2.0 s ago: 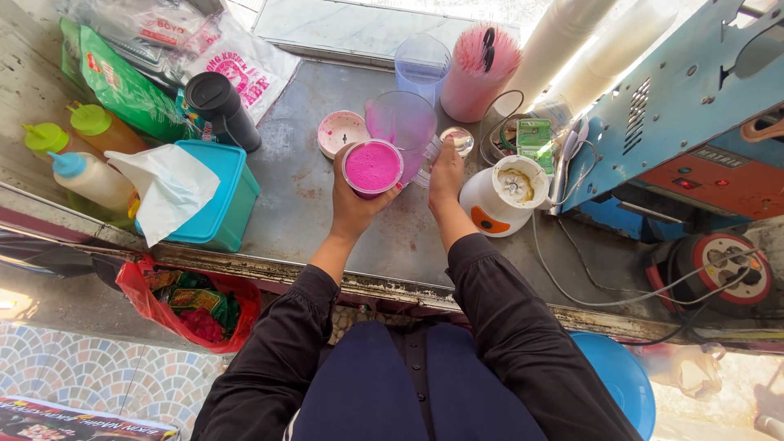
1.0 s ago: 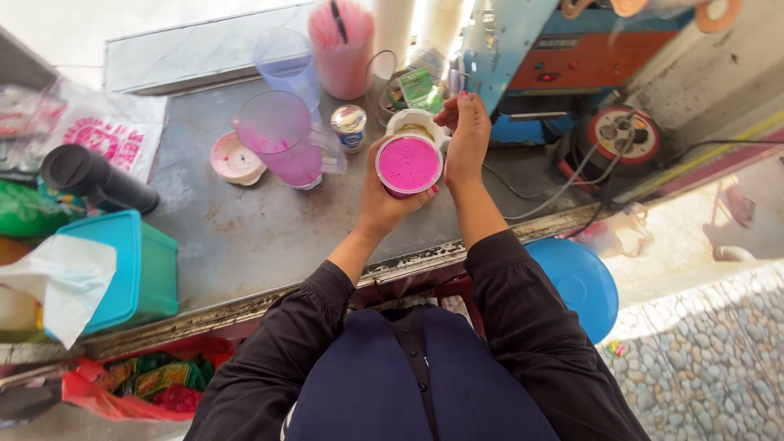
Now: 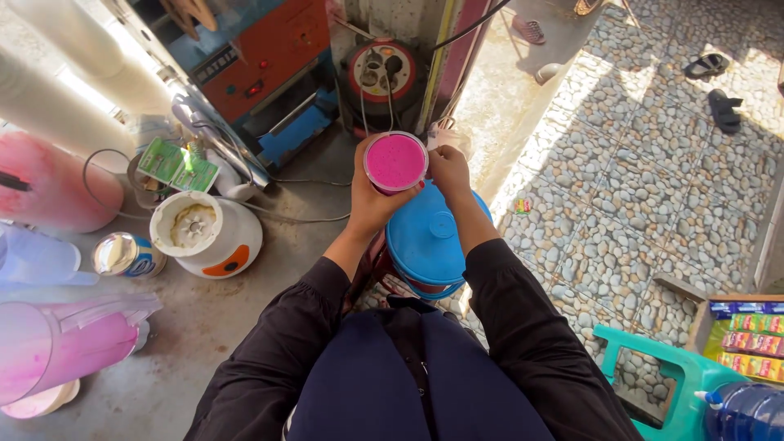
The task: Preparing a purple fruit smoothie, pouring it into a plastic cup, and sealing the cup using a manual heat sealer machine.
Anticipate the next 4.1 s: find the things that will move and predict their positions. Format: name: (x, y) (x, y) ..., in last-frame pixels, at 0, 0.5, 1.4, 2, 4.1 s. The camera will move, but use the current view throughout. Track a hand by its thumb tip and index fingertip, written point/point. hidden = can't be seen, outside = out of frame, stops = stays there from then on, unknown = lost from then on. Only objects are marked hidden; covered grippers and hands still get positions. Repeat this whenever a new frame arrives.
plastic cup of pink-purple smoothie: (396, 163) (419, 159) (360, 155) (300, 164) (309, 136)
round blue bucket lid: (439, 233) (443, 228) (449, 207) (416, 113) (357, 40)
left hand: (421, 187)/(384, 137) (443, 182)/(414, 134) (390, 179)/(351, 130) (336, 183)/(282, 142) (337, 155)/(296, 114)
right hand: (431, 150)/(426, 159) (428, 239)/(427, 215) (461, 176)/(461, 175) (454, 87)/(439, 86) (368, 2)/(364, 5)

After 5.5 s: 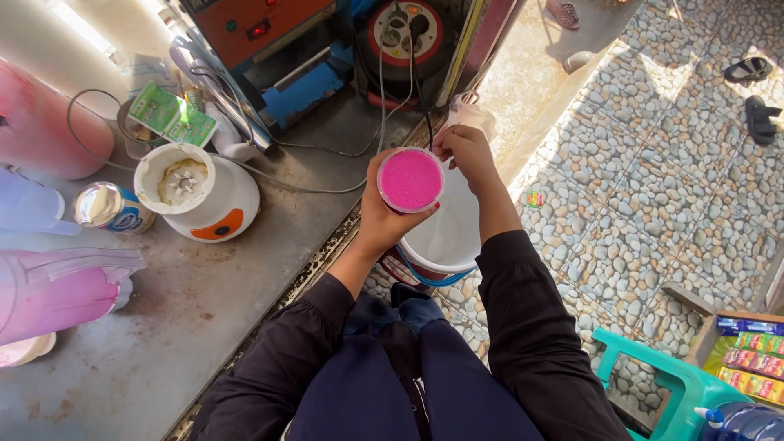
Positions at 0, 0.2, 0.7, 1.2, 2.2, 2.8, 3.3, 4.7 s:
plastic cup of pink-purple smoothie: (410, 181) (420, 179) (433, 167) (439, 167) (432, 169) (433, 170) (432, 170) (437, 162)
left hand: (435, 208)/(399, 150) (445, 206)/(410, 151) (455, 197)/(421, 138) (459, 200)/(428, 141) (455, 200)/(422, 143) (456, 198)/(424, 142) (455, 201)/(422, 143) (461, 190)/(429, 132)
right hand: (446, 140)/(439, 143) (432, 172)/(432, 178) (429, 196)/(431, 198) (449, 249)/(449, 247) (456, 242)/(455, 236) (455, 235)/(456, 234) (453, 245)/(455, 244) (561, 151)/(566, 149)

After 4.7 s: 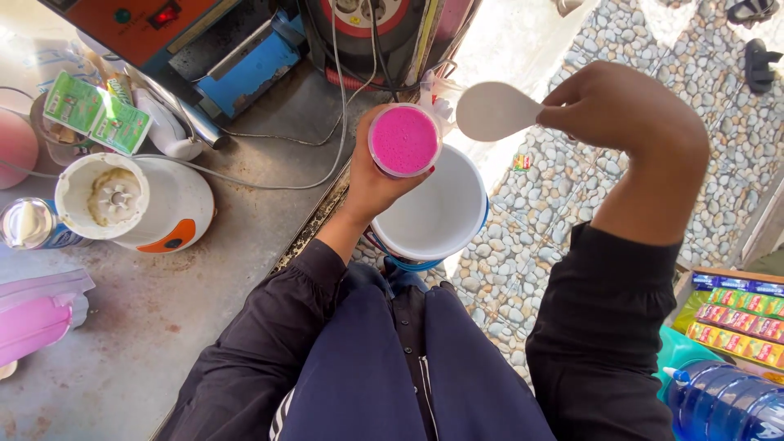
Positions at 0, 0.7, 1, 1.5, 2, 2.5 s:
plastic cup of pink-purple smoothie: (404, 141) (387, 136) (366, 124) (306, 90) (280, 32) (267, 8)
white plastic scoop: (500, 111) (453, 194) (375, 243) (375, 243) hidden hidden
left hand: (431, 171)/(393, 107) (415, 167)/(375, 105) (397, 156)/(349, 93) (343, 115)/(283, 53) (269, 89)/(250, 64) (264, 86)/(269, 92)
right hand: (538, 123)/(545, 120) (482, 170)/(479, 169) (418, 97)/(417, 85) (298, 140)/(258, 8) (274, 71)/outside (253, 43)/outside

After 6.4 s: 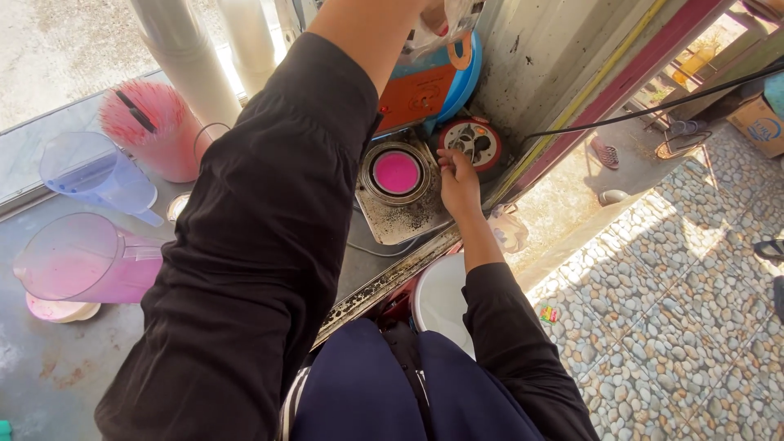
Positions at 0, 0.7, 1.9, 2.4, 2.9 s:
sealer's sliding cup tray with blue front: (401, 196) (410, 193) hidden (393, 157) (387, 160)
roll of printed sealing film: (443, 25) (424, 33) (416, 8) (427, 13) (427, 13)
left hand: (456, 20)/outside (432, 30)/(455, 1) (447, 87)/(468, 45) (391, 152)/(389, 144) (383, 138)/(385, 137)
right hand: (446, 162)/(440, 151) (450, 194)/(454, 210) (414, 119)/(413, 98) outside outside

